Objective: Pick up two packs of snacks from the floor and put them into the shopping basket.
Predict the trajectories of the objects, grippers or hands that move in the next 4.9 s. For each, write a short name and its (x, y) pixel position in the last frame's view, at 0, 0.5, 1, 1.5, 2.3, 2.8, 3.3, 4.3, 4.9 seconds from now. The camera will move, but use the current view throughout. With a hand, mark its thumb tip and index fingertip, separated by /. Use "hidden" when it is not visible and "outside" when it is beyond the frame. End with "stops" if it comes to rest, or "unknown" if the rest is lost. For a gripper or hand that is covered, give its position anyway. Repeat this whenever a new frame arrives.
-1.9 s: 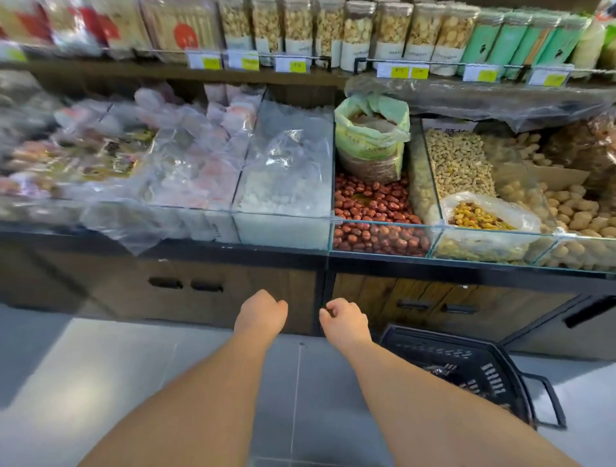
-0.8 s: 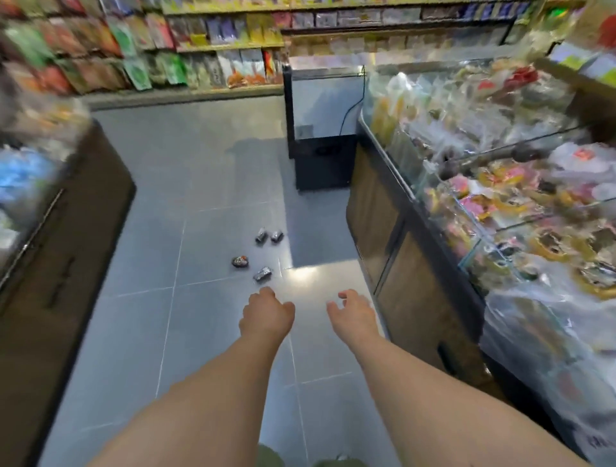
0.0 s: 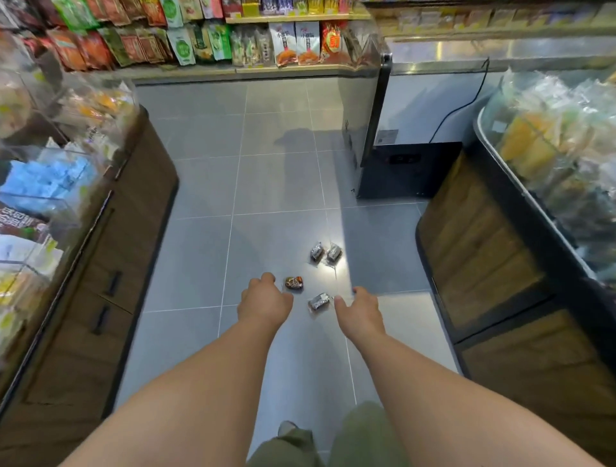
brown snack pack with orange and red label: (294, 283) (294, 283) (294, 283) (294, 283) (298, 286) (301, 251) (308, 188) (340, 162) (369, 229)
dark snack pack with pale green patch: (319, 302) (319, 302) (319, 302) (319, 302) (325, 298) (327, 261) (343, 197) (372, 184) (371, 279)
left hand: (282, 290)/(269, 277) (277, 233)/(270, 225) (287, 214)/(283, 207) (292, 253)/(293, 245) (292, 287)/(300, 277) (299, 254)/(298, 246) (306, 193)/(305, 183) (334, 170)/(338, 154) (355, 232)/(376, 221)
right hand: (339, 293)/(353, 285) (321, 234)/(339, 232) (316, 219)/(325, 221) (319, 258)/(327, 259) (313, 297)/(316, 295) (318, 263)/(319, 259) (328, 202)/(332, 195) (355, 187)/(366, 179) (353, 266)/(373, 266)

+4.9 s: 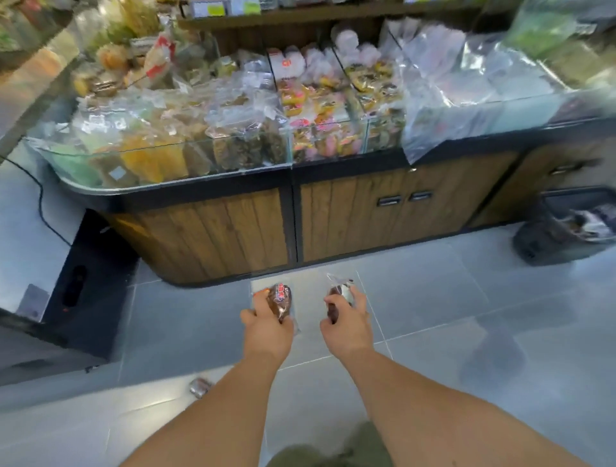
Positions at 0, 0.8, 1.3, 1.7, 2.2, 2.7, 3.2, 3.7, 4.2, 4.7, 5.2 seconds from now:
brown snack pack with orange and red label: (279, 300) (491, 267) (562, 254) (604, 200) outside outside outside outside (599, 221) (596, 227) (596, 227)
dark snack pack with pale green patch: (339, 299) (532, 290) (603, 294) outside outside outside outside outside (596, 242) stops
left hand: (285, 317)/(267, 294) (511, 282)/(486, 254) (583, 261)/(561, 239) outside/(606, 183) outside outside outside outside outside/(600, 211) outside/(605, 205) outside
right hand: (328, 318)/(324, 297) (549, 297)/(546, 278) outside outside outside outside outside outside outside/(613, 215) outside outside

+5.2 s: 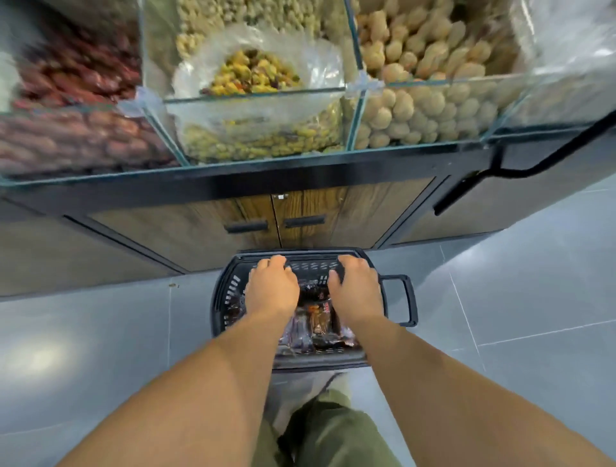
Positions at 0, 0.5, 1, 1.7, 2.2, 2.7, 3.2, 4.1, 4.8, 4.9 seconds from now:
left hand: (284, 265)/(281, 255) (171, 332)/(168, 317) outside outside unknown
right hand: (332, 268)/(339, 254) (231, 321)/(249, 286) outside outside unknown

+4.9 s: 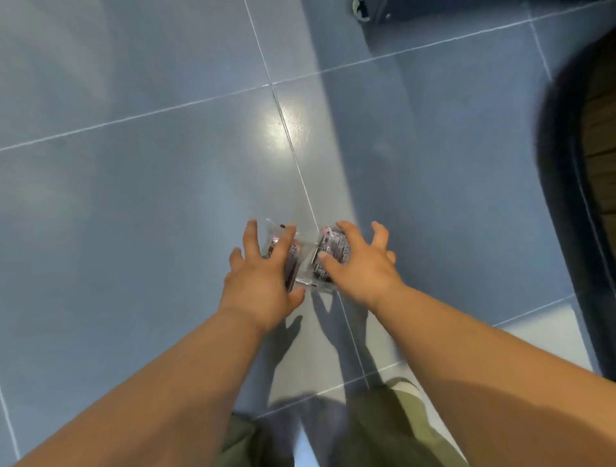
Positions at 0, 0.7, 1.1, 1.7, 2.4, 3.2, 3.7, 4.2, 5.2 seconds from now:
dark snack pack in clear printed wrapper: (286, 258) (254, 217) hidden hidden hidden hidden hidden hidden hidden
dark snack pack in clear printed wrapper: (330, 253) (351, 230) outside hidden hidden hidden hidden hidden hidden
left hand: (304, 283)/(290, 218) (262, 247)/(232, 172) unknown
right hand: (324, 250)/(336, 219) (335, 238)/(339, 188) unknown

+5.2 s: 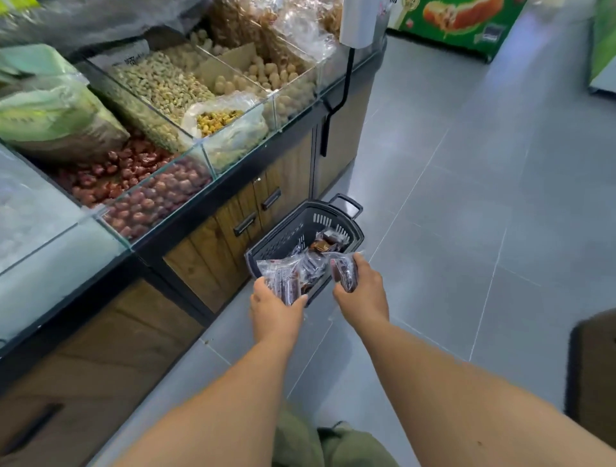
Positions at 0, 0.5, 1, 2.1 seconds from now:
dark snack pack in clear printed wrapper: (282, 279) (301, 221) (306, 203) (317, 247)
dark snack pack in clear printed wrapper: (345, 272) (343, 210) (339, 186) (327, 233)
left hand: (303, 291)/(261, 276) (308, 230)/(284, 222) (317, 206)/(293, 209) (325, 246)/(310, 253)
right hand: (338, 282)/(356, 250) (341, 219)/(349, 198) (338, 194)/(337, 180) (328, 239)/(326, 228)

